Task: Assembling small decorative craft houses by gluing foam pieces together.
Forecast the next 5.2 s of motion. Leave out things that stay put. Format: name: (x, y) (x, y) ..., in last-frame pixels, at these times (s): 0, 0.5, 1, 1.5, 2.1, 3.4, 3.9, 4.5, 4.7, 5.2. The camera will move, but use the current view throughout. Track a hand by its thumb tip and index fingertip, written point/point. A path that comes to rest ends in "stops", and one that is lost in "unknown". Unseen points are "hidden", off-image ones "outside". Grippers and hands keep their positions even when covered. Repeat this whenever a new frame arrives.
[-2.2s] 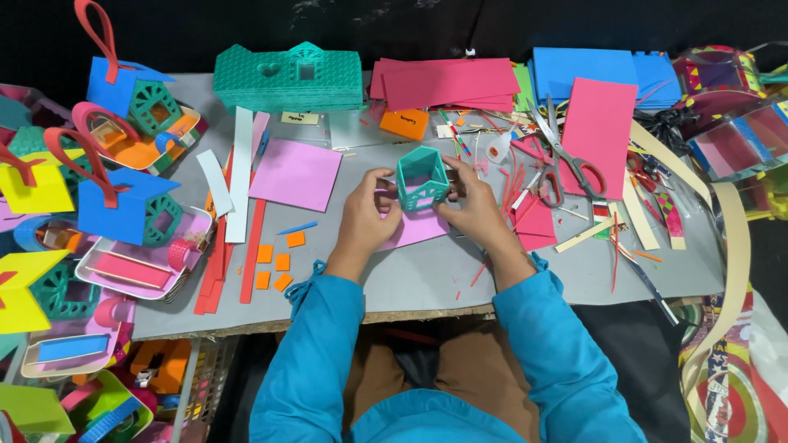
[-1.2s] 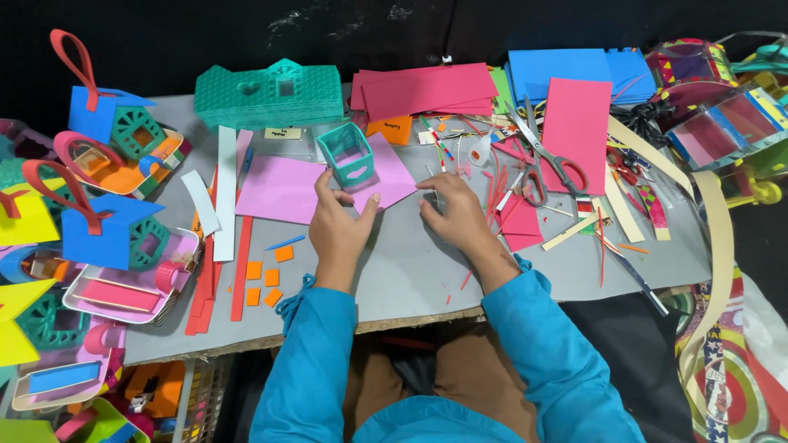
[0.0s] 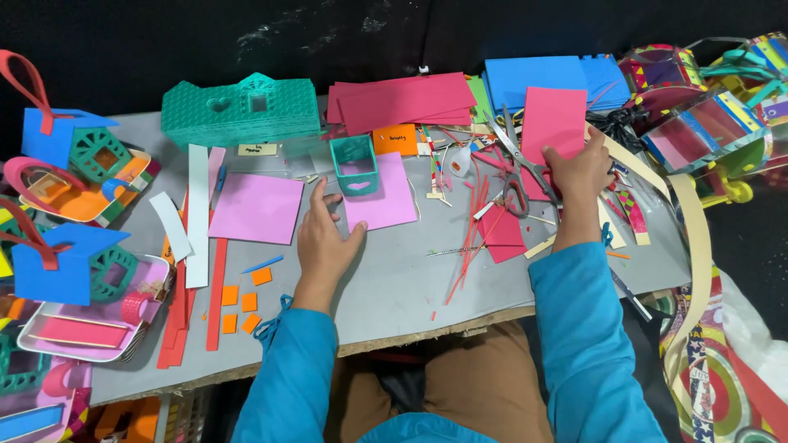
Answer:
teal foam house on pink base: (364, 177) (364, 177) (364, 177) (364, 177) (364, 177) (361, 180) (369, 204) (374, 218) (375, 219) (383, 224)
small white glue bottle: (458, 161) (458, 161) (458, 161) (458, 161) (458, 161) (458, 161) (458, 161) (458, 161) (458, 161) (480, 144)
long cream strip with printed side: (633, 164) (633, 158) (645, 94) (582, 123) (486, 168) (533, 160) stops
large pinkish-red foam sheet: (553, 140) (528, 152) stops
left hand: (360, 224)/(324, 179) (360, 223)/(322, 179) (360, 223)/(319, 178) (355, 217)/(319, 180) (325, 223)/(329, 196) (362, 220)/(330, 185) (374, 235)/(342, 182) (378, 231)/(370, 200) (380, 233)/(365, 195) (383, 244)/(356, 193)
right hand: (545, 146)/(588, 125) (573, 135)/(573, 117) (644, 95)/(642, 104) unknown

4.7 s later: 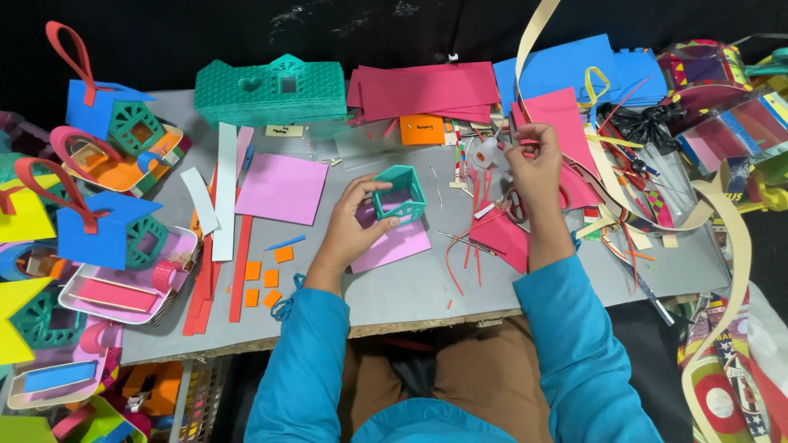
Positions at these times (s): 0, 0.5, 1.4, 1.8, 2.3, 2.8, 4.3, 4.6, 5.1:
teal foam house on pink base: (396, 207) (404, 213) (407, 221) stops
small white glue bottle: (488, 150) (508, 137) (495, 141) (496, 145) (495, 149) (495, 151) (498, 153) stops
left hand: (400, 221)/(388, 183) (402, 232)/(379, 180) (406, 239)/(395, 198) stops
right hand: (507, 150)/(516, 129) (502, 139)/(503, 125) (498, 137)/(490, 131) (498, 142)/(492, 136) (493, 147)/(491, 140) (493, 151)/(493, 141) (498, 151)/(498, 142) stops

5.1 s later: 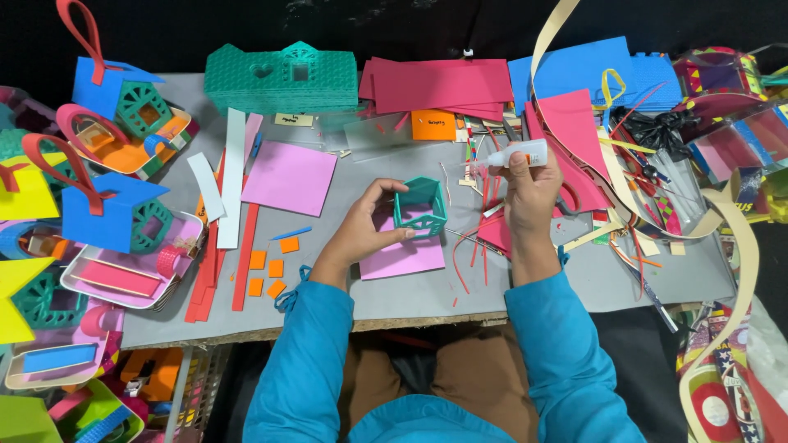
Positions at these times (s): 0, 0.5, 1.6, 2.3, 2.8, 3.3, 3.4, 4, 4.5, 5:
small white glue bottle: (521, 154) (523, 154) (518, 169) (515, 169) (512, 167) (526, 162) (524, 162) (526, 163) (523, 161) (520, 159)
right hand: (518, 150)/(518, 143) (520, 149)/(521, 143) (514, 166)/(509, 163) (514, 165)/(506, 160) (509, 165)/(501, 160) (523, 159)/(518, 154) (520, 159)/(517, 155) (520, 158)/(520, 154) (518, 156)/(518, 150) (515, 152)/(516, 148)

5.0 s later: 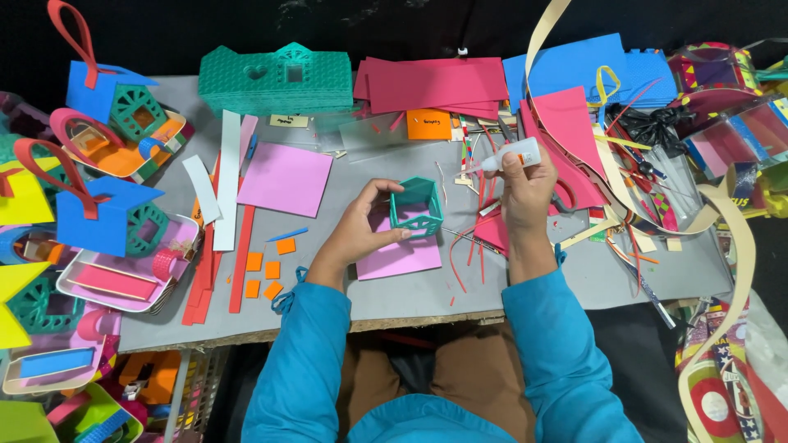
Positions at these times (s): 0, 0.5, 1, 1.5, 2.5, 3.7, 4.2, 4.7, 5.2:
small white glue bottle: (513, 156) (516, 153) (459, 143) (445, 143) stops
small red foam roof panel: (489, 230) (489, 230) (489, 230) (494, 223) (503, 207) (455, 204) (458, 173) (441, 197) (438, 201)
left hand: (407, 237)/(400, 191) (408, 236)/(400, 192) (402, 238)/(398, 193) (405, 236)/(388, 184) (402, 235)/(385, 183) (437, 193)/(429, 180) (402, 217)/(398, 199) (409, 220)/(401, 192) (408, 221)/(401, 190)
right hand: (510, 150)/(510, 146) (516, 146)/(517, 143) (455, 151)/(473, 131) (445, 161)/(465, 111) (525, 208)/(524, 201) (471, 255)/(459, 210) (454, 212)/(460, 168) (431, 232)/(430, 187) (433, 233)/(430, 186)

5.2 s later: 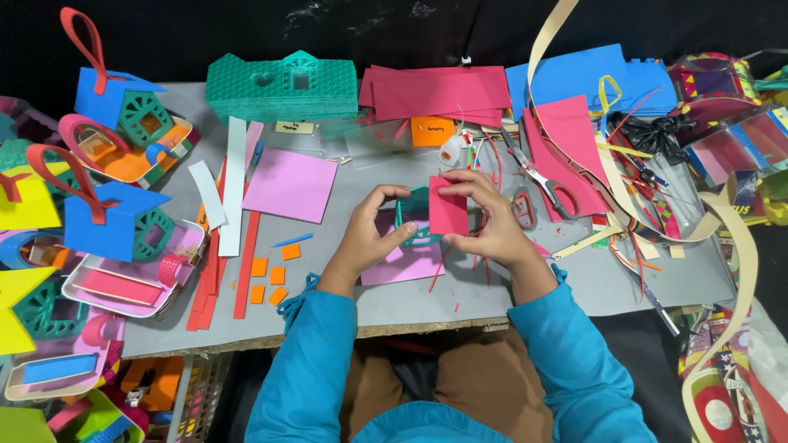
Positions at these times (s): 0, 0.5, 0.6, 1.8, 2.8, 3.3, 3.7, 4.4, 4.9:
small red foam roof panel: (448, 206) (448, 204) (448, 204) (443, 207) (439, 207) (434, 205) stops
left hand: (417, 226)/(409, 195) (417, 226)/(409, 195) (417, 226)/(409, 195) (416, 227)/(408, 196) (417, 225)/(408, 194) (416, 223)/(408, 194) (414, 223)/(406, 193) (416, 226)/(406, 195) (411, 226)/(393, 191)
right hand: (440, 238)/(438, 192) (440, 236)/(437, 191) (439, 236)/(437, 191) (436, 238)/(429, 190) (438, 213)/(428, 190) (439, 210)/(425, 187) (435, 218)/(422, 175) (431, 220)/(422, 175) (436, 224)/(431, 175)

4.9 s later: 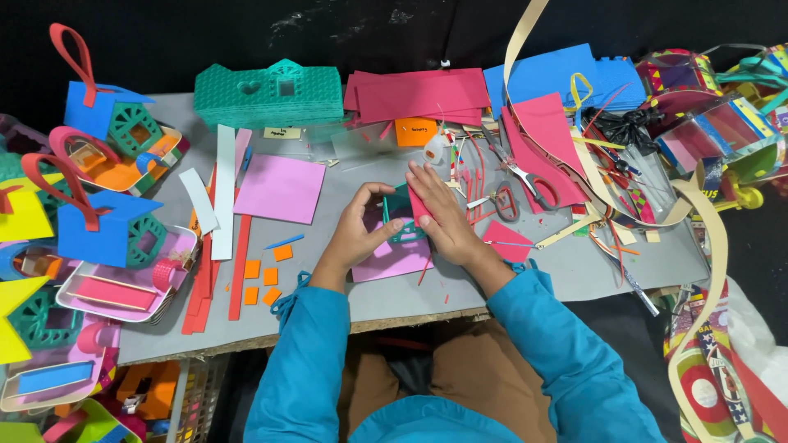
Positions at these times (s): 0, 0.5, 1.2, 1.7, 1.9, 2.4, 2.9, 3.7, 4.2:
teal foam house on pink base: (401, 224) (394, 216) (353, 189) (388, 231) (391, 226) (394, 220) (395, 222) (398, 221) (405, 213)
small white glue bottle: (433, 149) (433, 149) (433, 149) (433, 149) (433, 149) (434, 147) (466, 146) (470, 162) (482, 150)
small red foam roof panel: (417, 202) (406, 185) (326, 160) (350, 224) (359, 225) (373, 205) (372, 208) (367, 204) (380, 191)
left hand: (399, 222)/(380, 188) (384, 213)/(346, 174) (371, 193)/(311, 184) (302, 201)/(326, 173) (339, 203)/(367, 178) (361, 205)/(385, 185) (368, 212)/(386, 185) (376, 222)/(367, 165) (393, 227)/(371, 170)
right hand: (423, 218)/(415, 171) (436, 217)/(438, 167) (407, 226)/(417, 189) (429, 201)/(419, 190) (428, 183)/(431, 173) (425, 158)/(437, 140) (460, 153)/(461, 138) (470, 163)/(469, 144) (489, 146)/(480, 137)

